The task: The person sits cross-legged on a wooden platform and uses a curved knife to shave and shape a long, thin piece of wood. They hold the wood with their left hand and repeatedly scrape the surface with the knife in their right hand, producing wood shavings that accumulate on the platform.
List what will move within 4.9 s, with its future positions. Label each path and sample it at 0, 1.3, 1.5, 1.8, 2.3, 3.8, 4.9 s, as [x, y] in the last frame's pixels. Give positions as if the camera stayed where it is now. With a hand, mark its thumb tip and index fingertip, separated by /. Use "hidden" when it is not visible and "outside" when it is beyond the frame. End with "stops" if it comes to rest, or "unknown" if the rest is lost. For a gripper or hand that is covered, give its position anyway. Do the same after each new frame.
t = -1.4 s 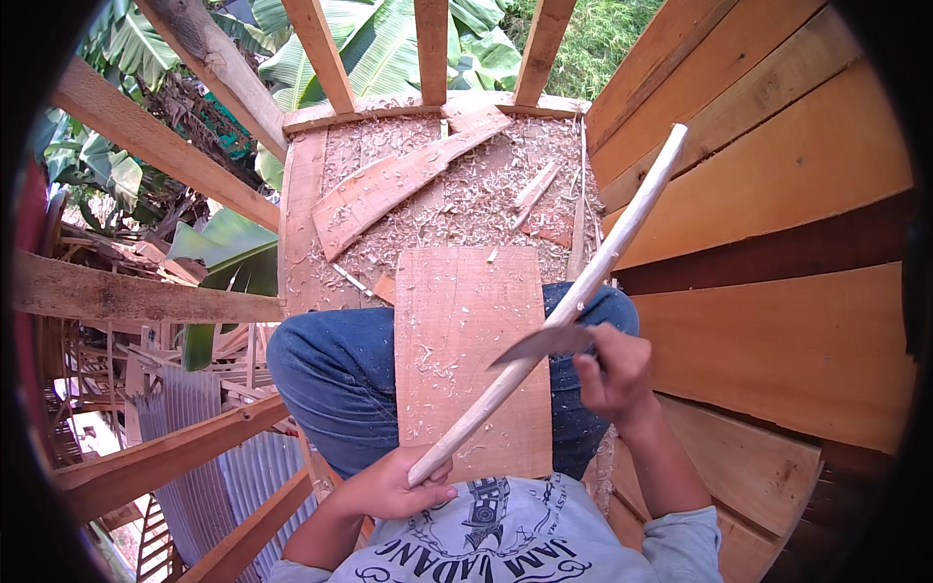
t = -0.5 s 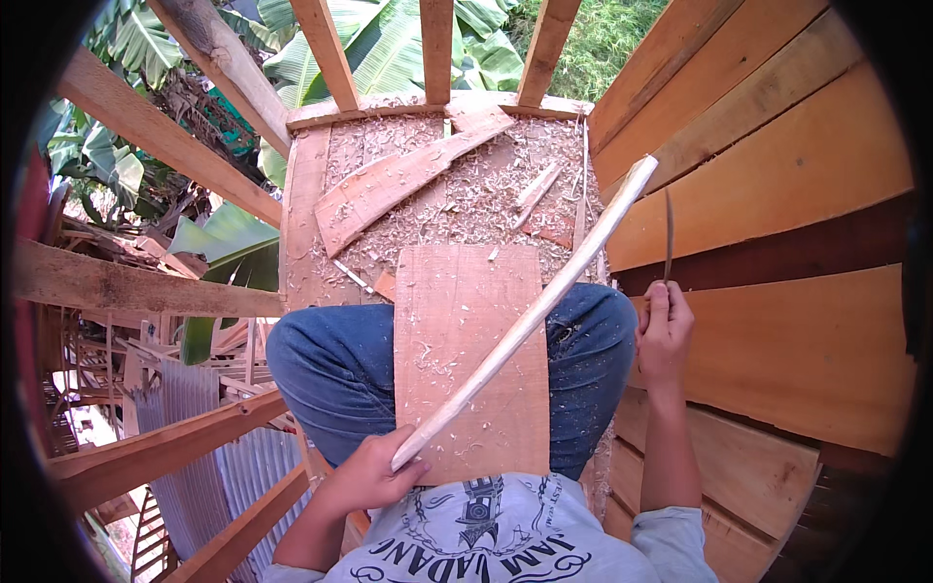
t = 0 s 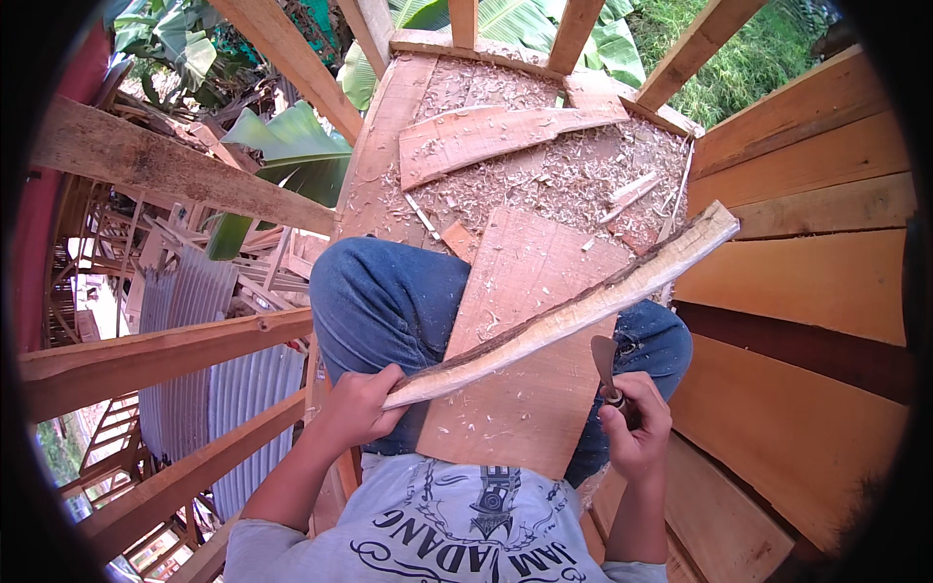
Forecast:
long curved pale wooden stick: [566, 319] [561, 321] [564, 315] [573, 313] [559, 308] [556, 291] [557, 294]
curved knife with dark blade: [606, 373] [521, 380] [521, 368] [542, 364] [528, 374] [488, 364] [480, 354]
right hand: [602, 406]/[609, 386] [550, 410]/[540, 397] [543, 409]/[536, 398] [548, 411]/[545, 392] [525, 418]/[525, 400] [519, 404]/[521, 382] [505, 400]/[503, 374]

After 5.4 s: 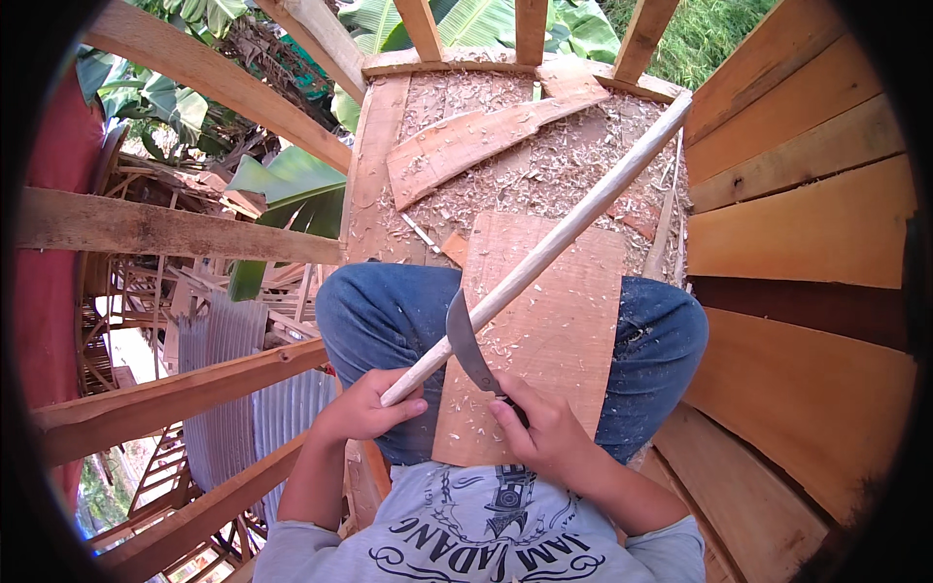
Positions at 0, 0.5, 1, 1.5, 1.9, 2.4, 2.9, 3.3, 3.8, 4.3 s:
long curved pale wooden stick: [542, 255] [596, 298] [588, 313] [595, 336] [595, 337] [593, 341] [595, 332] [601, 342] [600, 343] [586, 338]
curved knife with dark blade: [469, 356] [567, 341] [483, 425] [540, 395] [629, 355] [534, 400] [487, 423] [614, 372] [633, 369] [574, 376]
left hand: [424, 409]/[411, 406] [433, 436]/[434, 423] [445, 447]/[437, 432] [445, 461]/[433, 446] [446, 461]/[438, 444] [450, 461]/[438, 443] [455, 466]/[447, 443] [457, 477]/[445, 455] stops
right hand: [504, 403]/[498, 371] [538, 415]/[530, 382] [524, 449]/[515, 421] [552, 436]/[545, 412] [579, 421]/[569, 399] [550, 437]/[539, 410] [539, 445]/[526, 418] [570, 433]/[564, 402] [577, 428]/[567, 402] [561, 431]/[552, 401]

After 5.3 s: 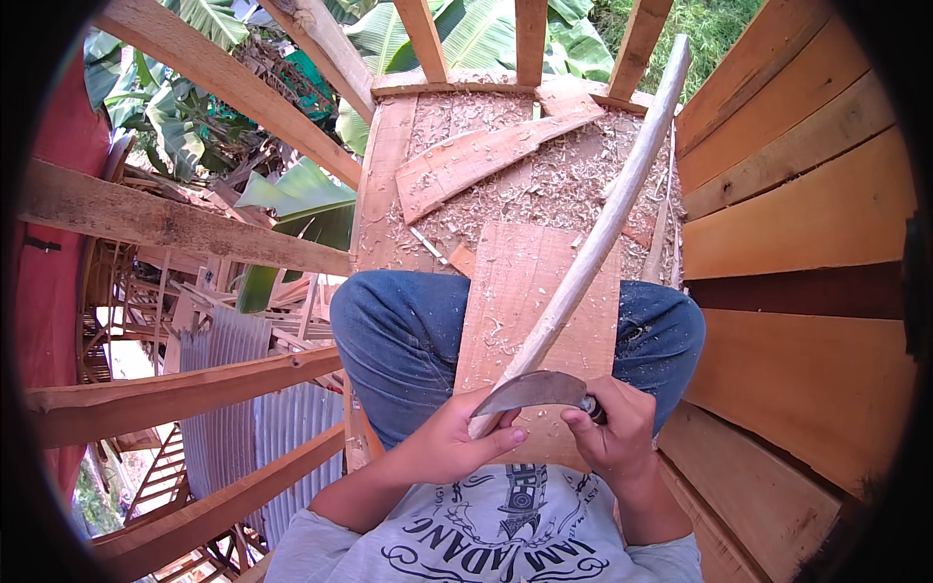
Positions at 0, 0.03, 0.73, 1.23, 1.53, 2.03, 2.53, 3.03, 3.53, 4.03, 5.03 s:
long curved pale wooden stick: [601, 240] [603, 241] [601, 244] [597, 258] [586, 247] [618, 267] [632, 258] [613, 260] [600, 237] [681, 321] [606, 275]
curved knife with dark blade: [547, 389] [546, 392] [539, 400] [636, 282] [569, 392] [635, 318] [659, 323] [581, 364] [550, 402] [600, 380] [688, 330]
left hand: [529, 434]/[510, 430] [531, 436]/[513, 430] [541, 449]/[528, 443] [541, 466]/[527, 458] [540, 445]/[528, 440] [543, 459]/[537, 449] [539, 467]/[527, 474] [549, 457]/[546, 456] [540, 427]/[532, 420] [549, 466]/[540, 452] [546, 436]/[535, 428]
right hand: [554, 408]/[583, 403] [553, 408]/[584, 403] [538, 417]/[592, 411] [633, 310]/[657, 338] [569, 406]/[613, 406] [631, 330]/[658, 352] [653, 348]/[653, 376] [595, 357]/[637, 369] [539, 416]/[601, 410] [699, 285]/[689, 317] [674, 346]/[681, 370]

